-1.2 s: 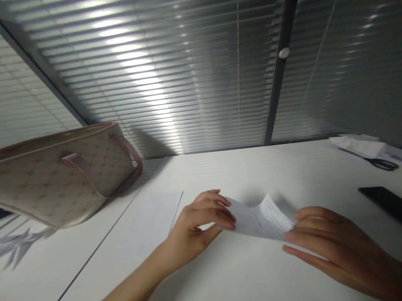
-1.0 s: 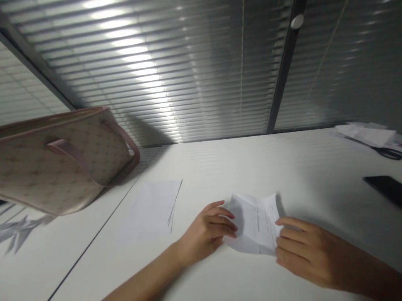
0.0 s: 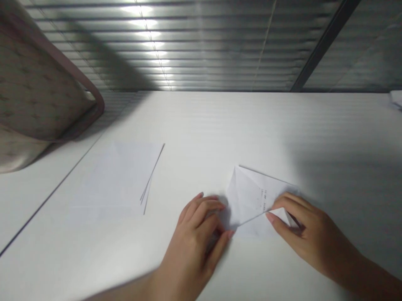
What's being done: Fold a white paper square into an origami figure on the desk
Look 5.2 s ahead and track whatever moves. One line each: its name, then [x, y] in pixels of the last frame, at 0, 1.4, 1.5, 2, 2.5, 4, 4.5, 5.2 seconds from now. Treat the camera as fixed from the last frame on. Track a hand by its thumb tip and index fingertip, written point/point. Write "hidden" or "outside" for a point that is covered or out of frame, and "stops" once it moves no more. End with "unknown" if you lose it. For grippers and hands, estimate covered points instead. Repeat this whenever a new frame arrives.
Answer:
left hand: [228, 229]/[228, 234] [269, 291]/[254, 246] [269, 290]/[253, 245] [270, 294]/[254, 246] [273, 291]/[254, 243] [236, 290]/[226, 247] [221, 250]/[230, 247] [232, 249]/[237, 252]
right hand: [272, 215]/[275, 221] [271, 214]/[279, 222] [271, 216]/[279, 222] [272, 216]/[280, 223] [272, 217]/[280, 223] [272, 216]/[280, 222] [270, 219]/[276, 220] [261, 231]/[268, 237]

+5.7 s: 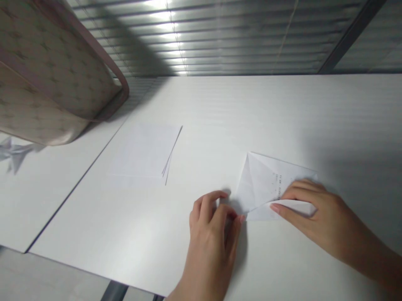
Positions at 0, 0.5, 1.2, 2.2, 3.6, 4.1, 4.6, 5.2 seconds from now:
left hand: [234, 215]/[238, 221] [235, 214]/[235, 221] [223, 217]/[229, 214] [223, 248]/[235, 222] [284, 295]/[265, 227] [299, 284]/[264, 221] [310, 276]/[271, 219] [260, 247]/[259, 217]

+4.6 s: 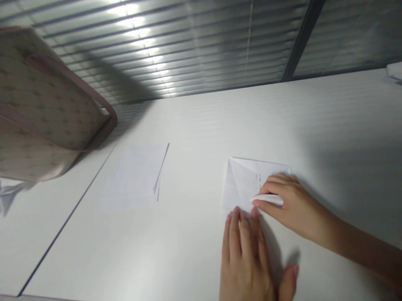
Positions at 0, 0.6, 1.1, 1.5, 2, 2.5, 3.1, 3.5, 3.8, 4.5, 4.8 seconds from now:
white paper square with printed text and folds: [250, 187] [251, 191] [252, 190] [240, 195] [242, 185] [234, 184] [234, 180] [232, 179] [230, 179] [227, 175] [227, 175]
left hand: [294, 263]/[257, 217] [248, 245]/[246, 217] [209, 256]/[218, 233] [231, 247]/[235, 210] [256, 225]/[258, 217] [256, 216]/[262, 203] [243, 209]/[251, 197] [222, 209]/[244, 194] [230, 208]/[244, 197] [225, 191]/[232, 183] [225, 187]/[229, 183]
right hand: [255, 199]/[262, 203] [255, 200]/[261, 204] [256, 200]/[263, 204] [263, 201]/[265, 205] [277, 227]/[263, 206] [275, 208]/[261, 189] [278, 197]/[264, 198] [279, 191]/[266, 191] [270, 191]/[265, 195] [262, 195]/[265, 192] [260, 189]/[262, 190]

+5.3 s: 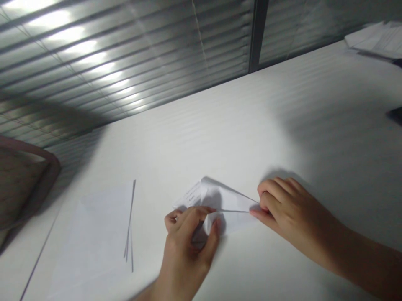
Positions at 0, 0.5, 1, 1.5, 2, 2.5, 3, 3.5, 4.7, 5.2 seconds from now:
left hand: [215, 222]/[215, 219] [213, 217]/[212, 223] [212, 217]/[210, 222] [210, 220]/[230, 201] [209, 221]/[230, 200] [209, 220]/[229, 199] [208, 224]/[233, 202] [209, 222]/[239, 207] stops
right hand: [256, 207]/[263, 211] [257, 204]/[261, 210] [258, 203]/[264, 209] [258, 205]/[268, 212] [276, 199]/[273, 205] [270, 202]/[273, 210] [268, 202]/[272, 209] [269, 200]/[276, 200] [288, 223]/[267, 215] [280, 228]/[265, 225]

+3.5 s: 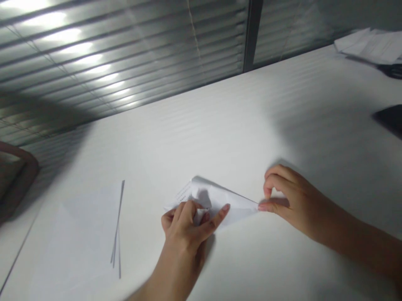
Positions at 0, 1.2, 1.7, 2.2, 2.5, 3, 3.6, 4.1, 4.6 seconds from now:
left hand: [202, 224]/[232, 208] [205, 225]/[232, 208] [205, 222]/[233, 207] [206, 218]/[229, 208] [204, 219]/[229, 209] [204, 220]/[230, 209] [271, 263]/[270, 228] [272, 264]/[263, 226] [269, 266]/[261, 227]
right hand: [262, 200]/[269, 199] [280, 222]/[260, 215] [273, 227]/[258, 225] [269, 224]/[251, 210] [273, 224]/[253, 211] [279, 224]/[258, 211] [273, 224]/[270, 229] [274, 227]/[265, 228] [274, 228]/[266, 230]

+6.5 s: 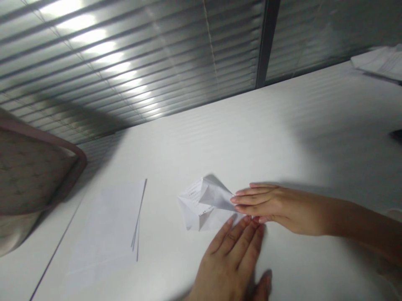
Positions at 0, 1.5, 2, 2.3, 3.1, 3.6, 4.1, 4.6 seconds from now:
left hand: [269, 274]/[264, 233] [265, 277]/[251, 227] [265, 278]/[253, 228] [265, 279]/[252, 229] [263, 279]/[256, 230] [260, 277]/[249, 230] [235, 264]/[231, 229] [230, 259]/[232, 235]

